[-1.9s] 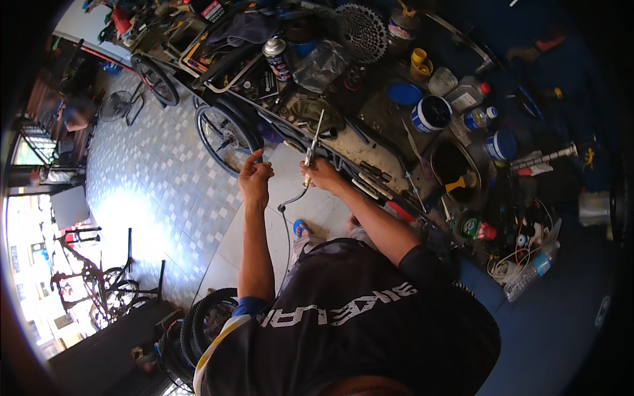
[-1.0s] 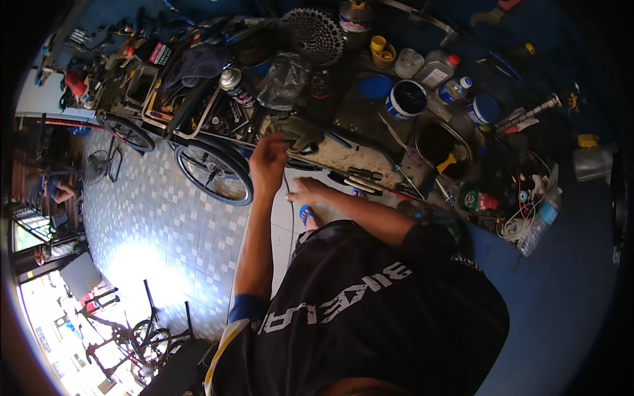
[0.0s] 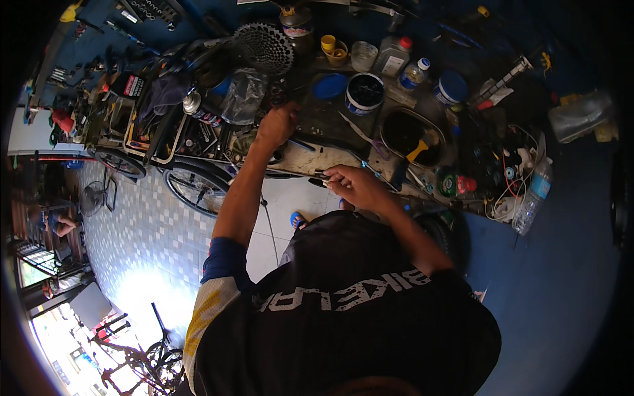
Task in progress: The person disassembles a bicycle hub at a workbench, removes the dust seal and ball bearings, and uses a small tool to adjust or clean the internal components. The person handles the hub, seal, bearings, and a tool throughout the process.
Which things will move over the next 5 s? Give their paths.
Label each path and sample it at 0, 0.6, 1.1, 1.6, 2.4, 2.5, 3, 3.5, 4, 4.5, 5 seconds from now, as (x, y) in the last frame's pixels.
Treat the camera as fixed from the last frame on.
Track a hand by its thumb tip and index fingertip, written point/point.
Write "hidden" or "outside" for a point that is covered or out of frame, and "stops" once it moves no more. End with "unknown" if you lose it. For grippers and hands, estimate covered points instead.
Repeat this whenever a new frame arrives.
red freehub body with bearing: (278, 95) (278, 95) (278, 95) (278, 95) (246, 118) (241, 132) (256, 170) (246, 157) (237, 156) (228, 167) (214, 181)
tiny metal pawl: hidden hidden hidden hidden hidden hidden hidden hidden (286, 97) (274, 99) (269, 108)
left hand: (295, 117)/(296, 110) (261, 170)/(254, 179) (249, 205)/(243, 205) (284, 115)/(266, 106) (261, 118)/(243, 110) (254, 134)/(239, 128) (269, 175)/(256, 160) (261, 166)/(245, 146) (254, 165)/(237, 142) (248, 178)/(235, 149) (222, 201)/(239, 155)
right hand: (328, 188)/(327, 174) (311, 149)/(310, 131) (293, 129)/(292, 107) (342, 157)/(339, 140) (330, 131)/(328, 122) (321, 125)/(320, 119) (311, 125)/(303, 124) (307, 117)/(305, 112) (286, 97)/(284, 95) (274, 103)/(274, 98) (272, 112)/(269, 107)

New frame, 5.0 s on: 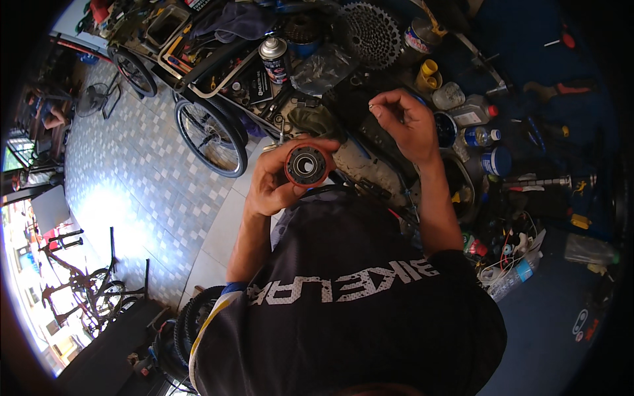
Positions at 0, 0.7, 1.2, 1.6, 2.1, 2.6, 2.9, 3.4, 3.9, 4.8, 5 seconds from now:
red freehub body with bearing: (307, 165) (319, 147) (325, 149) (322, 151) (321, 153) (321, 153) (323, 157) (316, 152) (320, 149) (294, 144) (301, 147)
tiny metal pawl: (371, 106) (382, 112) (334, 132) (329, 136) (327, 138) (329, 138) hidden hidden hidden hidden hidden
left hand: (307, 192)/(329, 142) (321, 171)/(319, 131) (325, 167)/(325, 129) (323, 171)/(323, 130) (320, 171)/(322, 132) (316, 166)/(320, 132) (313, 169)/(324, 136) (318, 169)/(325, 137) (317, 168)/(328, 136) (300, 155)/(299, 134) (306, 161)/(306, 141)
right hand: (374, 112)/(371, 105) (383, 117)/(384, 110) (343, 141)/(339, 126) (338, 144)/(333, 129) (336, 144)/(332, 132) (338, 142)/(337, 133) (337, 148)/(343, 137) (333, 140)/(327, 114) (358, 134)/(340, 135) (376, 124)/(375, 119) (369, 129)/(369, 124)

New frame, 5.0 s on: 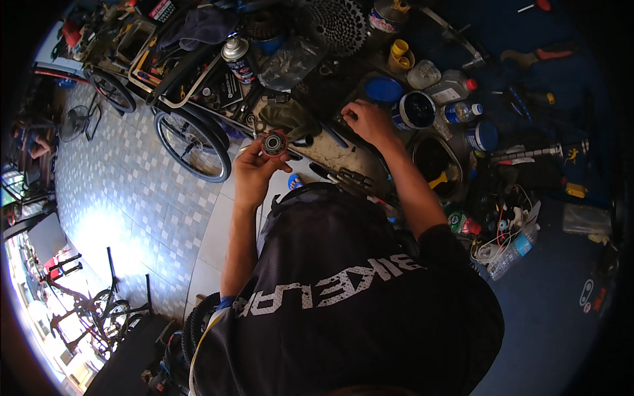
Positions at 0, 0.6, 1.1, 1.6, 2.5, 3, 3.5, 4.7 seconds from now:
red freehub body with bearing: (273, 145) (288, 136) (305, 135) (304, 139) (304, 140) (302, 140) (300, 140) (307, 148)
tiny metal pawl: hidden hidden (343, 102) (321, 118) (312, 127) (309, 127) (305, 127) hidden
left hand: (281, 157)/(279, 137) (296, 149)/(293, 126) (309, 147)/(308, 115) (306, 154)/(306, 118) (299, 152)/(301, 120) (298, 152)/(300, 122) (296, 155)/(297, 124) (298, 156)/(308, 126)
right hand: (345, 117)/(345, 112) (348, 110)/(351, 107) (350, 107)/(344, 97) (328, 127)/(326, 114) (319, 132)/(322, 124) (317, 131)/(320, 123) (315, 131)/(315, 123) (323, 140)/(325, 132)

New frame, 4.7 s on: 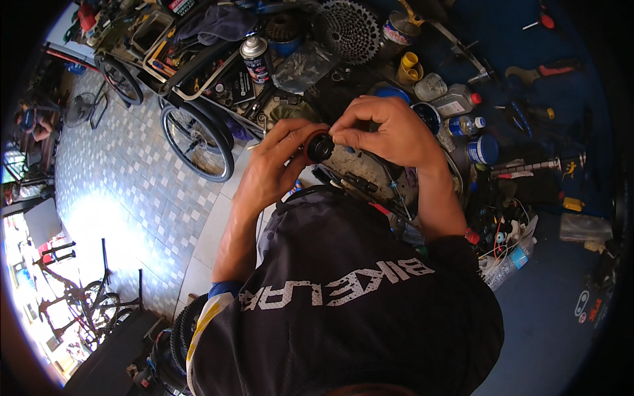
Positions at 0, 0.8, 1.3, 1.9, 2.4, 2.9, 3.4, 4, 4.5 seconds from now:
red freehub body with bearing: (319, 147) (301, 127) (296, 132) (301, 133) (303, 133) (309, 140) stops
left hand: (309, 154)/(322, 125) (306, 142)/(301, 114) (300, 146)/(296, 123) (303, 147)/(299, 123) (305, 147)/(301, 122) (308, 156)/(309, 126) (310, 158)/(311, 127) (306, 156)/(307, 124) (306, 153)/(306, 124)
right hand: (336, 139)/(337, 133) (348, 97)/(351, 94) (344, 128)/(351, 125) (354, 116)/(359, 110) (353, 122)/(354, 111) (344, 119)/(345, 110) (319, 136)/(318, 128) (323, 132)/(327, 122) (321, 134)/(323, 122)

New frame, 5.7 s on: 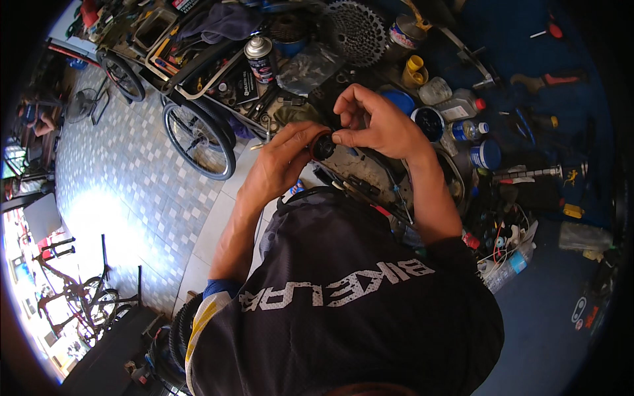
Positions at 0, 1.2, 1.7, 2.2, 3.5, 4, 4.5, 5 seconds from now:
red freehub body with bearing: (323, 146) (297, 136) (308, 139) (307, 141) (309, 153) (308, 148) (309, 151) (323, 143)
left hand: (308, 152)/(324, 127) (304, 147)/(292, 128) (312, 151)/(301, 128) (312, 152)/(300, 129) (309, 164)/(302, 137) (306, 160)/(301, 133) (301, 161)/(305, 134) (311, 152)/(323, 125)
right hand: (335, 138)/(337, 112) (357, 124)/(358, 120) (370, 112)/(367, 102) (365, 110)/(359, 101) (328, 144)/(332, 138) (328, 142)/(328, 135) (329, 145)/(331, 137) (339, 140)/(330, 109)

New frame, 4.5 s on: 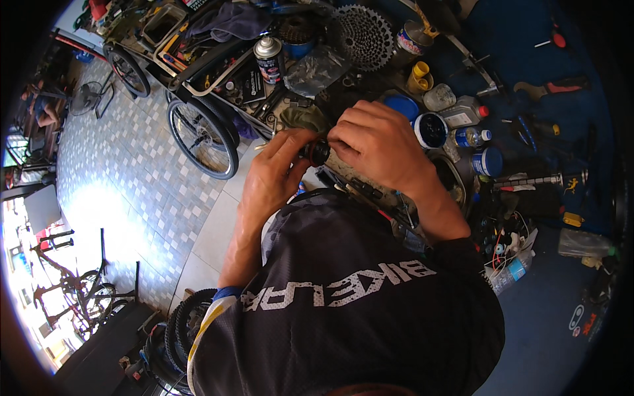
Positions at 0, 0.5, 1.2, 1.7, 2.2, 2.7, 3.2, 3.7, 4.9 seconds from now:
red freehub body with bearing: (316, 151) (330, 144) (307, 132) (316, 134) (318, 136) (319, 139) stops
tiny metal pawl: hidden hidden hidden hidden (362, 120) (360, 123) (354, 123) (345, 121) (334, 131)
left hand: (307, 162)/(313, 135) (318, 153)/(330, 126) (315, 143)/(310, 119) (320, 143)/(312, 124) (322, 145)/(314, 126) (323, 149)/(315, 127) (323, 152)/(319, 130) (325, 153)/(321, 129) (320, 151)/(317, 128)
right hand: (336, 147)/(339, 138) (346, 142)/(338, 111) (356, 132)/(358, 128) (366, 124)/(366, 124) (370, 115)/(369, 109) (365, 124)/(368, 109) (357, 128)/(356, 120) (348, 127)/(348, 120) (339, 140)/(342, 129)

